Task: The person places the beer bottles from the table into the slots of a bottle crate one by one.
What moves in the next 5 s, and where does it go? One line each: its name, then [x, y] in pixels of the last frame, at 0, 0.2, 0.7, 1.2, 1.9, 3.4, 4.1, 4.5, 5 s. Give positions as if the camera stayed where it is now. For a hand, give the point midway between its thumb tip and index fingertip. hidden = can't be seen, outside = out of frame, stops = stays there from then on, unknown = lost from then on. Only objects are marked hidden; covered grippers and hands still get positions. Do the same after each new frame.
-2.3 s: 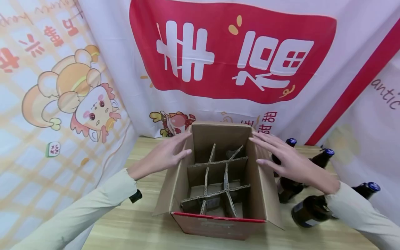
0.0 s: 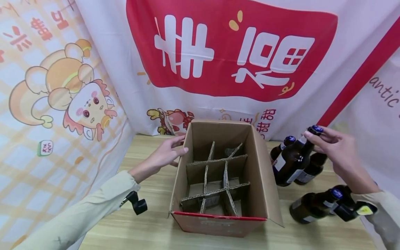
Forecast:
brown beer bottle with blue cap: [294, 160] [296, 156] [301, 133] [266, 119] [218, 133] [201, 153] stops
brown beer bottle with blue cap: [312, 207] [312, 207] [312, 207] [312, 207] [312, 207] [312, 207] [312, 207] [312, 207] [301, 194]
right hand: [303, 132] [310, 124] [319, 97] [279, 80] [223, 100] [197, 147] [216, 131] [266, 141] unknown

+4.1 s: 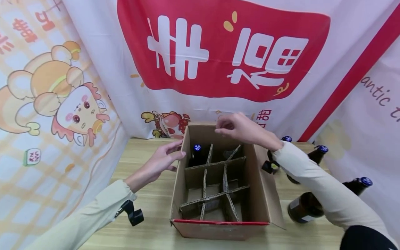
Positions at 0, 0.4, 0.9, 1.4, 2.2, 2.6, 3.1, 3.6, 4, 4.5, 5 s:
brown beer bottle with blue cap: [307, 207] [307, 207] [297, 194] [291, 186] [286, 178] [290, 183] [302, 174] [309, 158] [295, 129] [248, 126] [228, 134]
right hand: [213, 133] [263, 143] unknown

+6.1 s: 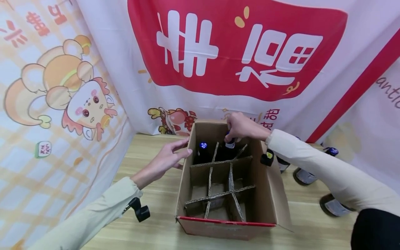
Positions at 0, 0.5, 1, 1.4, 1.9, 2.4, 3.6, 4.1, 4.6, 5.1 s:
brown beer bottle with blue cap: [283, 164] [283, 164] [283, 164] [283, 164] [283, 164] [283, 164] [288, 155] [287, 154] [292, 156] [298, 155]
right hand: [226, 136] [223, 144] [221, 136] [226, 129] [256, 115] [279, 117] [288, 139] [286, 140] [290, 140] [296, 129]

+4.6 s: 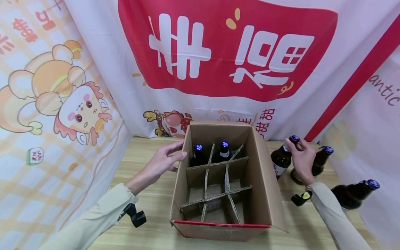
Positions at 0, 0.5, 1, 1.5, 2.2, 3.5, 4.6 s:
brown beer bottle with blue cap: [283, 158] [286, 157] [294, 152] [297, 137] [275, 127] [200, 163] [194, 180]
right hand: [285, 140] [290, 129] [299, 118] [305, 103] [291, 89] [196, 132] [186, 160]

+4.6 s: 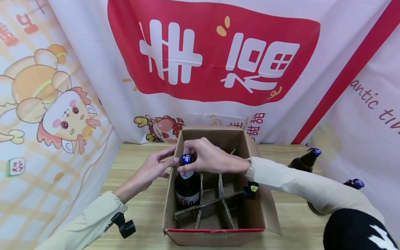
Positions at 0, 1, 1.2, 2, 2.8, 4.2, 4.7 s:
brown beer bottle with blue cap: [304, 162] [304, 162] [304, 162] [304, 162] [304, 162] [297, 169] [296, 164]
right hand: [179, 165] [184, 181] [185, 180] [202, 155] [235, 141] [304, 144] [303, 146]

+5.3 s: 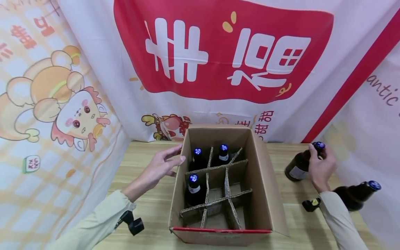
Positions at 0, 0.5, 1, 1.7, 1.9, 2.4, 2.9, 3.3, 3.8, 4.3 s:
brown beer bottle with blue cap: [301, 165] [292, 160] [292, 150] [289, 138] [284, 131] [248, 141] [220, 161] [214, 167] [216, 168] [231, 157]
right hand: [308, 144] [301, 135] [301, 121] [304, 102] [300, 94] [255, 97] [212, 128] [209, 137] [214, 143] [226, 138]

